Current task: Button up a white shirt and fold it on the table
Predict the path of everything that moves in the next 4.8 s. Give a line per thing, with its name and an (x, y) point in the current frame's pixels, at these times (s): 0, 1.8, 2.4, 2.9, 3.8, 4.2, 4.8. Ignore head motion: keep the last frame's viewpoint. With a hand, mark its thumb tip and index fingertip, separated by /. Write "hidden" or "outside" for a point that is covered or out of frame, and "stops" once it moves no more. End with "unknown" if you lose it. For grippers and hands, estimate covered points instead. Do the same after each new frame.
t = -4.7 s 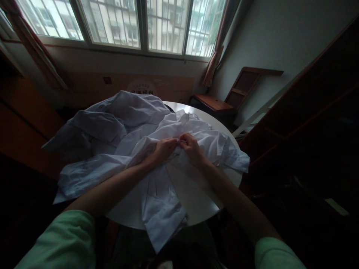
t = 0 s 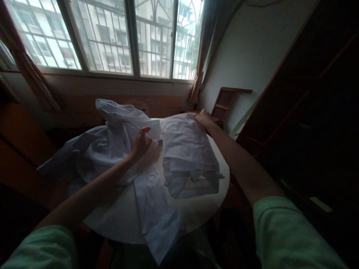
white shirt: (188, 153) (187, 161) (188, 163) (186, 161) (185, 161) stops
left hand: (149, 138)/(150, 130) (178, 153)/(178, 148) (181, 165)/(181, 162) (181, 179)/(183, 177) (182, 168)/(178, 168) (168, 163)/(169, 164) (180, 158)/(179, 157)
right hand: (194, 116)/(198, 113) (185, 156)/(185, 155) (201, 156)/(201, 154) (184, 181)/(184, 179) (186, 175)/(184, 176) (193, 184)/(194, 184) (184, 150)/(183, 152)

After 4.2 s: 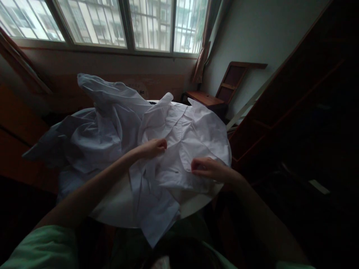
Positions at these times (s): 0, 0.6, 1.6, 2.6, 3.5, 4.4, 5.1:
left hand: (165, 148)/(166, 149) (179, 142)/(178, 142) (177, 140)/(175, 141) (174, 140)/(174, 140) (175, 139)/(169, 142) (179, 143)/(180, 142) (179, 139)/(178, 141)
right hand: (191, 170)/(192, 170) (183, 134)/(182, 136) (180, 141)/(178, 141) (179, 139)/(178, 142) (178, 143)/(182, 141) (184, 137)/(183, 139) (181, 139)/(180, 139)

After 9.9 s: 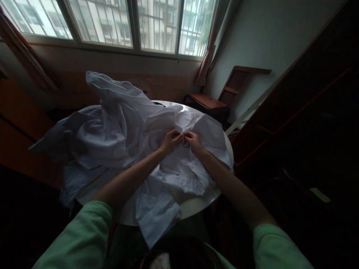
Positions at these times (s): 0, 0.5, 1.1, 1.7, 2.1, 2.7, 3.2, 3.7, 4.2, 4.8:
white shirt: (183, 152) (183, 151) (183, 151) (183, 152) (183, 152) (183, 152) (183, 152) (184, 152) (187, 161) (182, 162)
left hand: (184, 135)/(181, 137) (182, 135)/(179, 137) (180, 135)/(178, 137) (181, 134)/(180, 136) (179, 135)/(178, 137) (180, 136)/(179, 138) (179, 137)/(180, 137) (162, 134)/(162, 135) (183, 141)/(181, 141) (180, 143)/(175, 146)
right hand: (182, 136)/(183, 135) (182, 137)/(183, 135) (183, 136)/(182, 135) (183, 136)/(182, 135) (183, 136)/(182, 135) (182, 137)/(183, 135) (182, 137)/(182, 135) (202, 141)/(202, 142) (189, 140)/(185, 140) (183, 141)/(188, 144)

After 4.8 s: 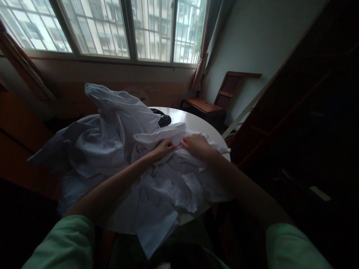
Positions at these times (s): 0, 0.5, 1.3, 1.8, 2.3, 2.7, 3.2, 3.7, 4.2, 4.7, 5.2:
left hand: (178, 147)/(173, 151) (177, 141)/(173, 145) (175, 144)/(174, 147) (174, 147)/(174, 150) (176, 145)/(174, 146) (171, 148)/(172, 148) (174, 146)/(175, 147) (174, 146)/(174, 149) (168, 138)/(169, 139) (156, 136)/(158, 136) (182, 148)/(181, 144)
right hand: (181, 146)/(185, 148) (181, 145)/(179, 143) (178, 148)/(177, 146) (177, 148)/(177, 149) (179, 147)/(177, 149) (177, 148)/(176, 150) (178, 147)/(176, 147) (177, 147)/(175, 149) (198, 134)/(195, 134) (180, 150)/(180, 156) (195, 146)/(199, 144)

